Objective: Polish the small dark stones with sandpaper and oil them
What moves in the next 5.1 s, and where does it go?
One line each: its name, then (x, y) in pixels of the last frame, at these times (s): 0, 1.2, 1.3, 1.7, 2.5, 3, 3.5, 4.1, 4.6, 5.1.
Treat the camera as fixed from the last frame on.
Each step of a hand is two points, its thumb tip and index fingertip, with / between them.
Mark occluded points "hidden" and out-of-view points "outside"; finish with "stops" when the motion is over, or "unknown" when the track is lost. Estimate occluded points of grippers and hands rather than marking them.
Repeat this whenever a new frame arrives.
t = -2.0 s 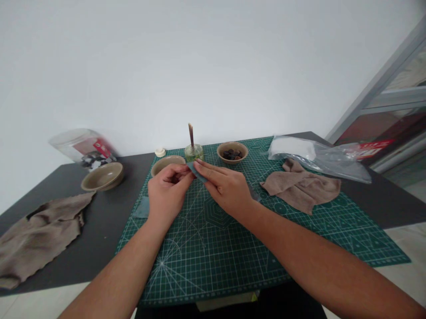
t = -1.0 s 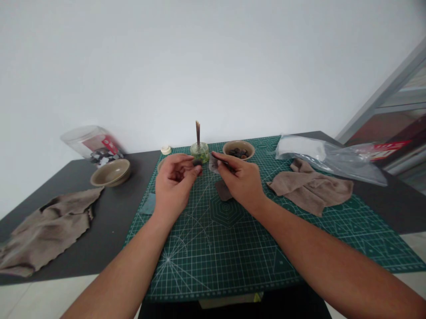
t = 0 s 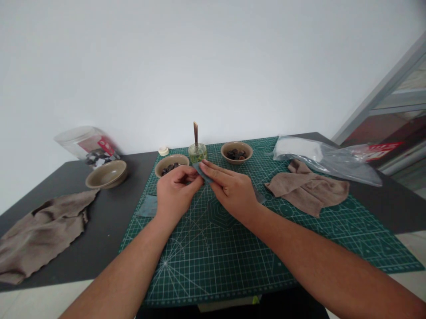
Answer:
small dark stone: (198, 174) (177, 160) (174, 159) (155, 186) (138, 214) (181, 216) (191, 214) (193, 214) (187, 218) (193, 210)
blue-gray sandpaper square: (202, 172) (213, 172) (207, 181) (188, 216) (186, 215) (186, 220) (187, 216) stops
left hand: (202, 175)/(200, 178) (179, 161)/(178, 156) (173, 159)/(173, 154) (160, 191)/(151, 182) (141, 218)/(136, 211) (179, 221)/(179, 219) (180, 227)/(184, 210) (177, 226)/(180, 214) stops
right hand: (211, 178)/(195, 165) (211, 173)/(215, 153) (204, 182)/(207, 166) (186, 212)/(187, 200) (185, 219)/(185, 209) (183, 225)/(180, 219) (190, 219)/(190, 220) (190, 221)/(189, 221) (190, 221)/(187, 223) (192, 219)/(192, 221)

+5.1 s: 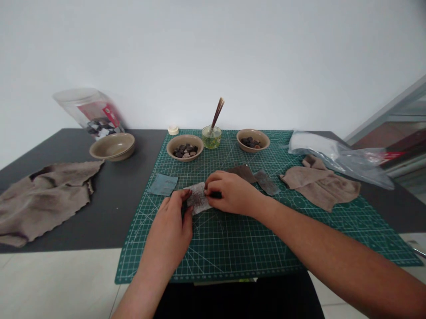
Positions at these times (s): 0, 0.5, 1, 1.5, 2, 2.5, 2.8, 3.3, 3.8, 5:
small dark stone: (206, 192) (203, 189) (203, 198) (201, 195) (187, 198) (179, 199) (178, 201) (196, 217) (82, 238) (215, 147)
blue-gray sandpaper square: (198, 198) (199, 198) (195, 198) (198, 196) (194, 185) (206, 176) (204, 176) (210, 159) (206, 178) (206, 178)
blue-gray sandpaper square: (163, 184) (163, 184) (163, 184) (163, 184) (163, 184) (163, 184) (163, 184) (163, 184) (157, 185) (229, 147)
left hand: (189, 205)/(193, 195) (188, 206)/(192, 194) (188, 206)/(191, 195) (194, 207)/(203, 192) (186, 202)/(189, 194) (185, 201)/(178, 196) (185, 202)/(179, 197) (195, 221)/(192, 220) (89, 244)/(83, 233) (216, 151)/(213, 151)
right hand: (205, 201)/(204, 202) (203, 196)/(203, 198) (206, 201)/(205, 201) (201, 211)/(199, 185) (205, 190)/(203, 175) (207, 182)/(207, 169) (208, 181)/(210, 168) (214, 171)/(211, 165) (153, 201)/(157, 184) (225, 146)/(228, 142)

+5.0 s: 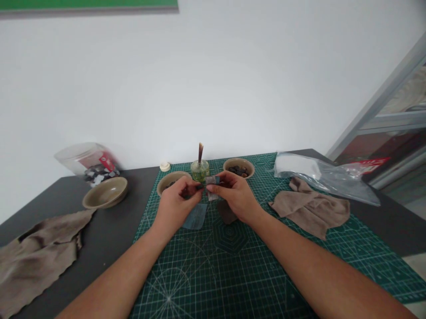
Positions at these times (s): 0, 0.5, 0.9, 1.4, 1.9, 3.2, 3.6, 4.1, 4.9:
small dark stone: (200, 186) (205, 190) (206, 190) (206, 190) (207, 191) (204, 188) (205, 192) (206, 193) (202, 190)
left hand: (202, 190)/(199, 189) (204, 193)/(202, 193) (204, 195)/(204, 194) (204, 194)/(204, 192) (205, 196)/(207, 193) (204, 193)/(201, 191) (206, 197)/(204, 195) (206, 196)/(202, 199) (205, 194)/(200, 196)
right hand: (206, 189)/(211, 181) (206, 187)/(209, 188) (208, 189)/(208, 189) (209, 190)/(209, 191) (209, 189)/(210, 189) (211, 187)/(213, 184) (210, 191)/(212, 189) (207, 190)/(211, 190) (213, 184)/(220, 172)

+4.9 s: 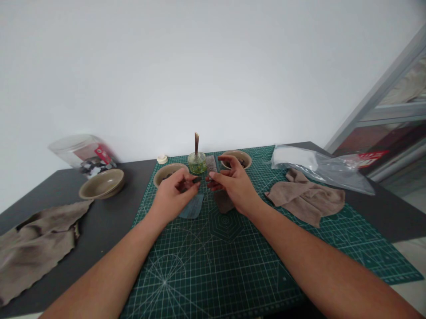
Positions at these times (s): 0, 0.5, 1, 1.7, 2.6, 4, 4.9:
small dark stone: (197, 180) (189, 174) (193, 176) (196, 175) (194, 182) (196, 178) (194, 179)
blue-gray sandpaper square: (211, 169) (200, 174) (205, 181) (199, 175) (195, 178) (200, 175) (201, 177)
left hand: (200, 184)/(196, 186) (195, 179)/(185, 180) (197, 181)/(189, 181) (199, 181)/(194, 177) (195, 183)/(193, 186) (197, 182)/(192, 186) (194, 184)/(188, 186)
right hand: (208, 174)/(215, 163) (202, 180)/(206, 171) (199, 192)/(203, 175) (205, 185)/(192, 172) (200, 189)/(185, 175) (205, 187)/(191, 173) (206, 182)/(197, 172)

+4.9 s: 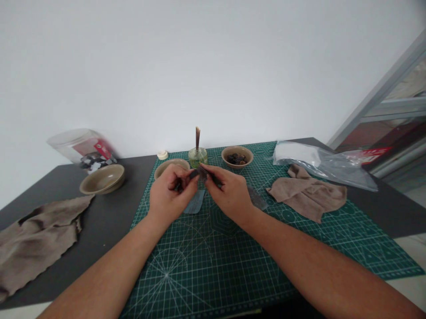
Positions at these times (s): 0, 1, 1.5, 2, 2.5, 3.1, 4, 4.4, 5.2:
small dark stone: (195, 174) (161, 159) (160, 159) (148, 221) (164, 225) (164, 227) (166, 223) (159, 221) (178, 186)
blue-gray sandpaper square: (202, 172) (173, 229) (173, 224) (161, 226) (163, 225) (165, 225) (165, 224) (163, 225) (162, 226)
left hand: (195, 179)/(189, 181) (165, 160)/(160, 161) (160, 164)/(161, 154) (145, 229)/(147, 223) (152, 231)/(162, 223) (146, 231)/(158, 220) (144, 231)/(156, 209) (146, 231)/(158, 218) (153, 226)/(157, 223)
right hand: (207, 178)/(198, 167) (185, 227)/(178, 224) (178, 232)/(174, 215) (159, 230)/(152, 214) (163, 234)/(165, 232) (163, 234)/(163, 234) (163, 229)/(163, 230) (160, 229)/(160, 230) (180, 189)/(180, 185)

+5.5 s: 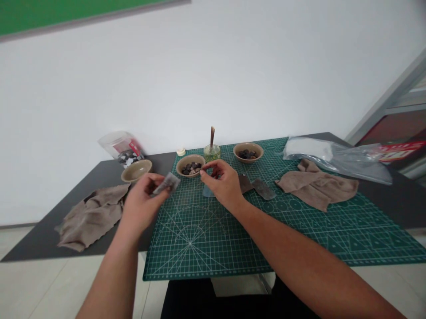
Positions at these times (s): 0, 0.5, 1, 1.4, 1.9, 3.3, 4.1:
small dark stone: (202, 171) (202, 170) (199, 172) (210, 161) (193, 147) (196, 155) (202, 158)
blue-gray sandpaper square: (168, 184) (182, 192) (187, 200) stops
wooden-handled brush: (212, 140) (212, 140) (212, 140) (212, 140) (212, 140) (211, 138) (224, 148)
left hand: (172, 191)/(168, 186) (181, 195)/(179, 194) (190, 198)/(185, 179) (208, 163)/(209, 160) (194, 149)/(193, 144) (201, 157)/(195, 153) (206, 160)/(200, 153)
right hand: (201, 172)/(203, 170) (201, 171)/(203, 169) (199, 174)/(201, 173) (213, 161)/(220, 153) (211, 142)/(216, 133) (209, 135)/(213, 139) (230, 141)/(228, 144)

